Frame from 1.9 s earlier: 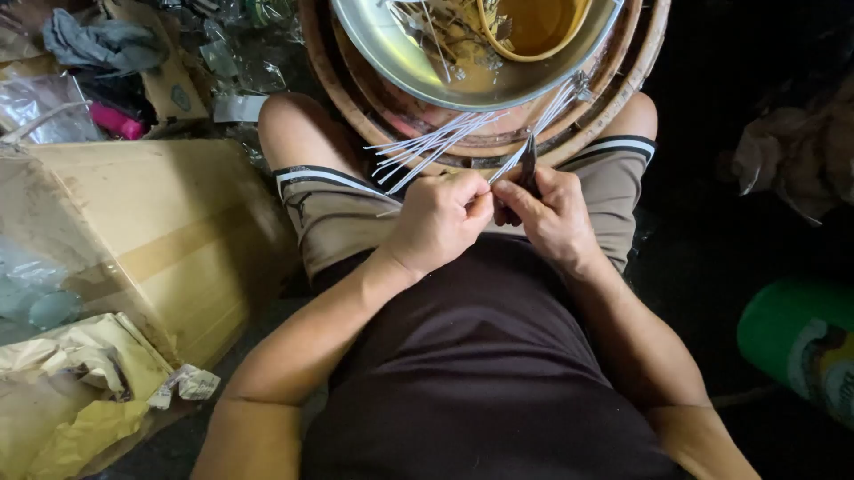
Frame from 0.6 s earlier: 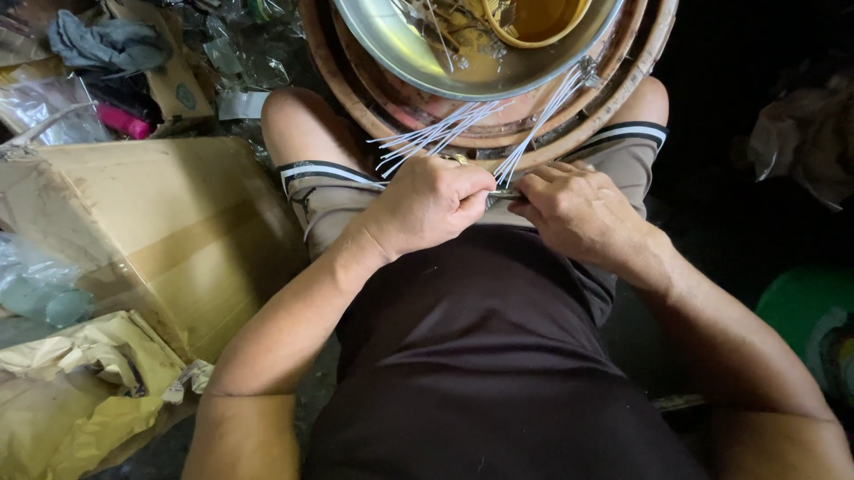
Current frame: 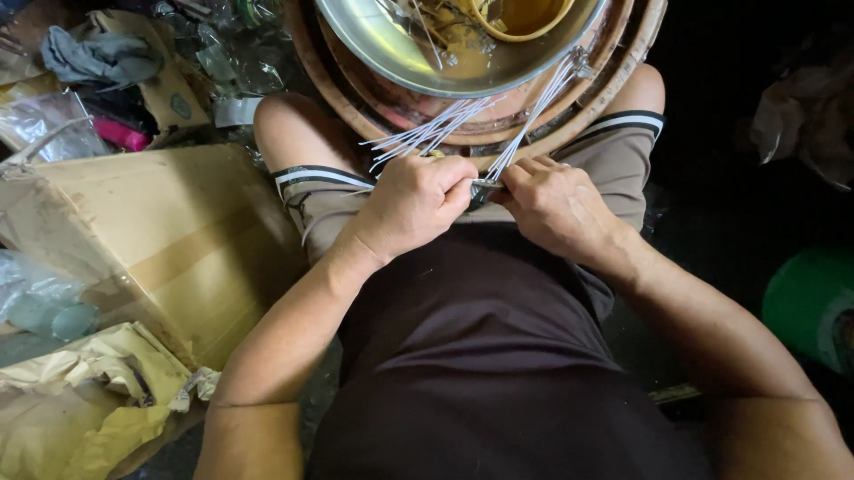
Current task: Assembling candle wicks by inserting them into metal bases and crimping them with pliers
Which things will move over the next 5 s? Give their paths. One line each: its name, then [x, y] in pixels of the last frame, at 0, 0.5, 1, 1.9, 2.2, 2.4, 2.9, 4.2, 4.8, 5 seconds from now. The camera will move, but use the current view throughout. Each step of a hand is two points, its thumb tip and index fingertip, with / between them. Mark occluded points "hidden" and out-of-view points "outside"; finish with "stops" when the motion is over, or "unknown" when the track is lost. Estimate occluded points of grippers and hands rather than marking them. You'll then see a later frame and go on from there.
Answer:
dark metal pliers: [495, 184] [498, 184] [535, 146] [594, 13] outside outside outside [477, 123] [476, 149] [490, 130]
white candle wick: [363, 191] [478, 181] [495, 160] hidden hidden hidden hidden hidden hidden hidden
white candle wick: hidden hidden hidden hidden hidden hidden hidden [412, 115] [464, 178] [432, 131]
left hand: [469, 175]/[475, 182] [468, 181]/[470, 186] [490, 164]/[496, 170] [413, 136]/[423, 142] [414, 136]/[420, 142] [406, 145]/[413, 153] [404, 149]/[418, 146] [454, 108]/[459, 145] [454, 130]/[454, 128] [448, 125]/[444, 122]
right hand: [494, 193]/[512, 184] [498, 194]/[520, 186] [500, 160]/[505, 160] [585, 25]/[591, 19] outside outside outside [468, 142]/[480, 125] [459, 171]/[473, 201] [460, 150]/[463, 170]

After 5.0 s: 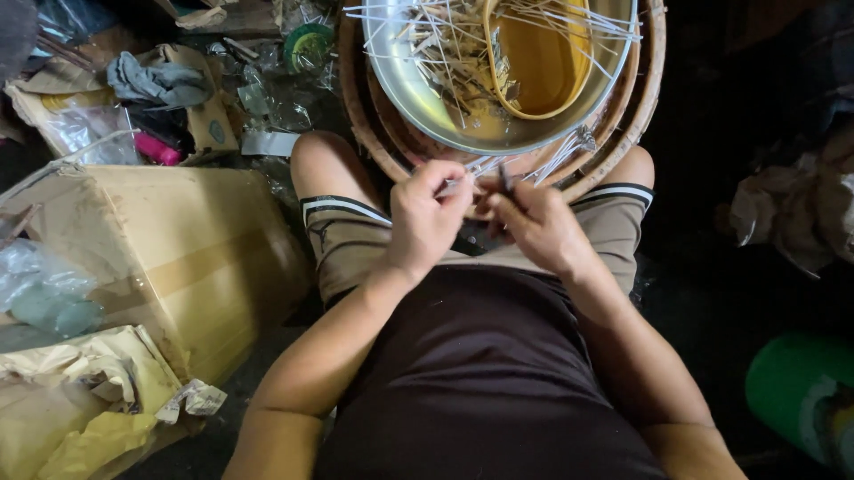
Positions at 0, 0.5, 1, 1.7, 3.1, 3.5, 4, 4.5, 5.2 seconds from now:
dark metal pliers: [506, 184] [511, 162] [517, 142] [541, 208] [501, 231] [505, 237] [501, 244] [498, 244] [561, 195]
white candle wick: [456, 180] hidden hidden hidden [486, 227] [487, 230] [487, 236] [485, 236] [423, 211]
left hand: [471, 177]/[468, 173] [470, 198]/[484, 196] [418, 201]/[417, 212] [502, 219]/[517, 213] [481, 218]/[472, 231] [482, 221]/[471, 236] [485, 229]/[464, 244] [483, 230]/[460, 243] [494, 226]/[501, 226]
right hand: [479, 198]/[479, 215] [532, 192]/[523, 169] [490, 164]/[501, 182] [517, 217]/[514, 211] [503, 249]/[507, 219] [505, 252]/[509, 227] [497, 255]/[518, 247] [501, 257]/[517, 248] [550, 195]/[561, 194]

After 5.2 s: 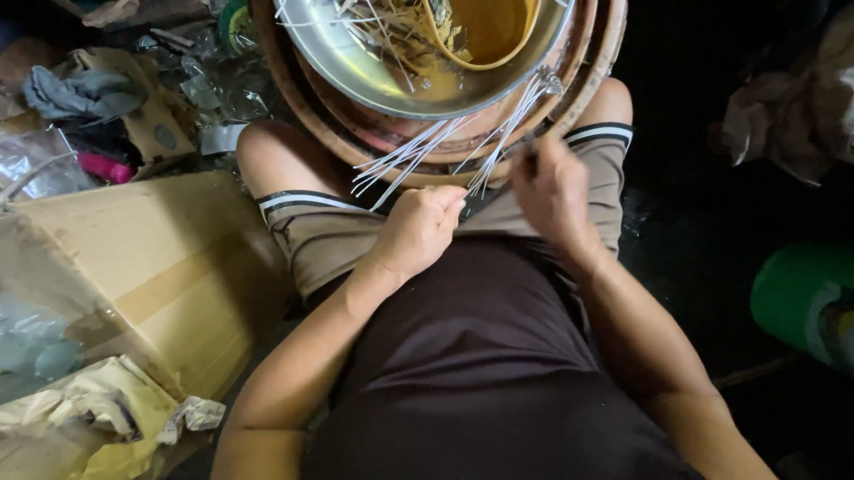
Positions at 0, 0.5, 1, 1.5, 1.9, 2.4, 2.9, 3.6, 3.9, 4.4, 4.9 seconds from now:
dark metal pliers: [530, 155] [589, 75] outside outside [459, 29] [485, 87] [452, 167] [437, 173] [434, 186] [485, 156] [563, 154]
white candle wick: [383, 199] [414, 145] hidden hidden hidden hidden hidden hidden hidden hidden hidden
white candle wick: hidden hidden hidden hidden hidden [414, 143] [415, 171] [406, 168] [404, 161] [439, 177] [418, 207]
small metal wick base: hidden hidden hidden hidden hidden hidden hidden [423, 167] [420, 162] [450, 179] [517, 179]
left hand: [460, 202]/[468, 201] [421, 165]/[422, 159] [400, 200]/[399, 192] [386, 192]/[383, 204] [385, 192]/[381, 187] [420, 151]/[423, 146] [417, 175]/[418, 183] [410, 174]/[416, 202] [423, 169]/[411, 153] [447, 183]/[445, 196] [431, 155]/[429, 152]
right hand: [518, 157]/[529, 154] [573, 83]/[584, 83] [466, 21]/[471, 12] [450, 29]/[474, 14] [475, 9]/[485, 3] [411, 140]/[445, 118] [446, 187]/[447, 163] [434, 194]/[441, 170] [421, 205]/[425, 232] [447, 175]/[440, 172] [523, 173]/[520, 175]

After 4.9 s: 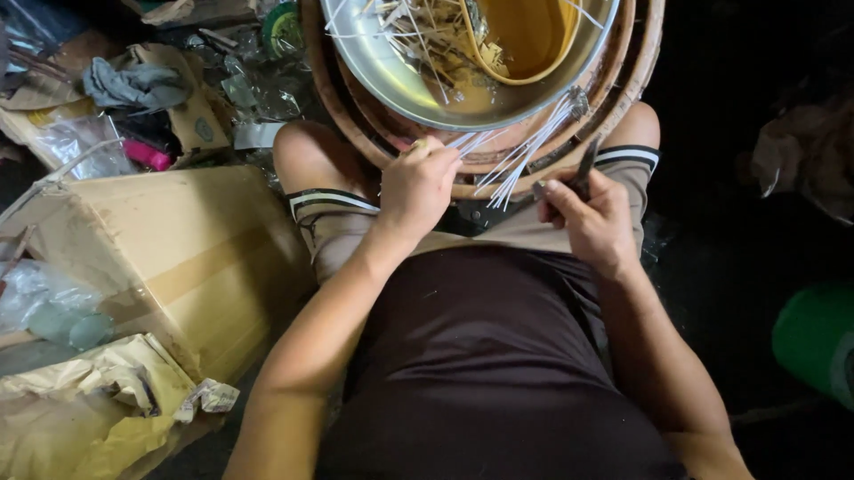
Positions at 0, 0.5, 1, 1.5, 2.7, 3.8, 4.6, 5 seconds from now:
dark metal pliers: [586, 168] [595, 174] [571, 167] [575, 137] [513, 186] [490, 216] [488, 219] [488, 207]
white candle wick: [441, 209] [425, 228] [453, 203] [493, 168] [401, 272] [468, 217] [366, 282] [385, 277]
small metal wick base: [539, 189] [548, 193] [532, 184] [528, 167] hidden hidden hidden hidden
left hand: [458, 161]/[456, 158] [457, 162]/[450, 166] [451, 159]/[451, 169] [472, 172]/[476, 178] [486, 207]/[488, 200] [464, 211]/[461, 220] [463, 213]/[460, 222] [463, 192]/[469, 196]
right hand: [545, 184]/[542, 185] [554, 187]/[551, 188] [540, 180]/[536, 184] [532, 156]/[531, 164] [492, 196]/[492, 205] [488, 230]/[497, 209] [481, 232]/[502, 220] [490, 222]/[501, 207]

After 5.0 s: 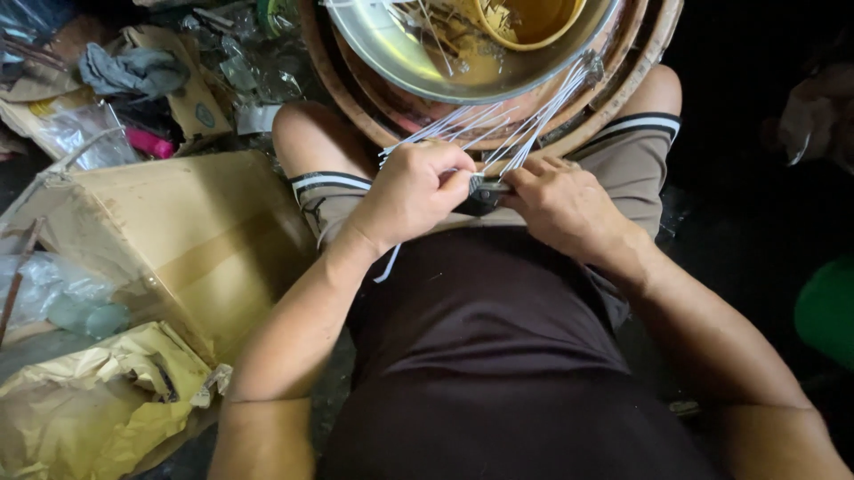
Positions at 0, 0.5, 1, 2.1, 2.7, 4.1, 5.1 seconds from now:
dark metal pliers: [496, 185] [582, 127] [623, 61] outside outside [491, 135] [484, 153]
white candle wick: hidden hidden hidden [421, 215] [431, 155] [441, 116] [445, 136]
left hand: [469, 169]/[476, 174] [495, 181]/[503, 182] [448, 154]/[442, 161] [407, 173]/[412, 175] [427, 173]/[434, 177] [461, 134]/[467, 151] [463, 140]/[456, 132]
right hand: [499, 200]/[511, 185] [573, 133]/[584, 143] [615, 64]/[619, 71] outside outside [488, 155]/[501, 153] [475, 170]/[468, 192]

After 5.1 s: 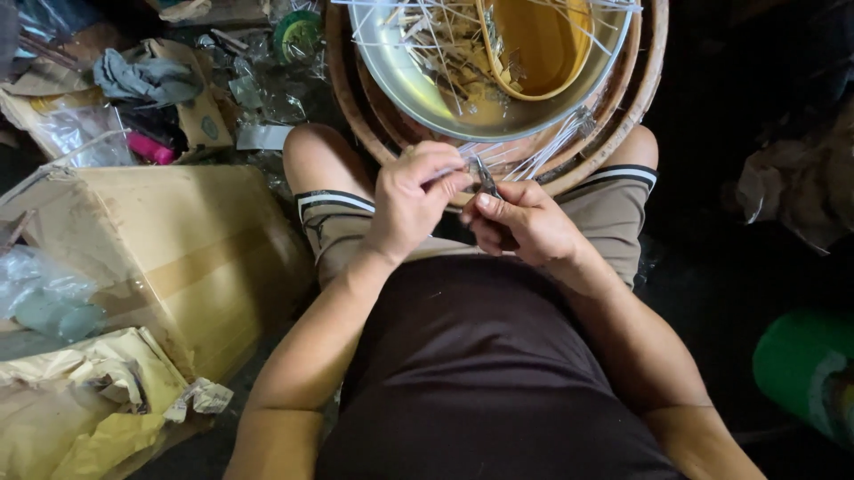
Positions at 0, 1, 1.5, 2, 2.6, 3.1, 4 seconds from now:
dark metal pliers: [488, 184] [545, 152] [518, 175] [513, 193] [524, 181] [487, 218] [483, 223]
white candle wick: [456, 165] [477, 188] [478, 192] [489, 190] [497, 184] [472, 217] [467, 221]
small metal wick base: [476, 160] [500, 176] [484, 195] [479, 208] [484, 210] hidden hidden
left hand: [472, 170]/[467, 162] [471, 185]/[480, 196] [473, 197]/[491, 183] [477, 213]/[482, 209] [474, 204]/[478, 214] [464, 211]/[459, 223] [463, 215]/[464, 224]
right hand: [479, 198]/[471, 218] [503, 171]/[503, 175] [491, 188]/[491, 188] [488, 205]/[488, 203] [485, 203]/[490, 210] [486, 233]/[490, 205] [490, 234]/[507, 227]

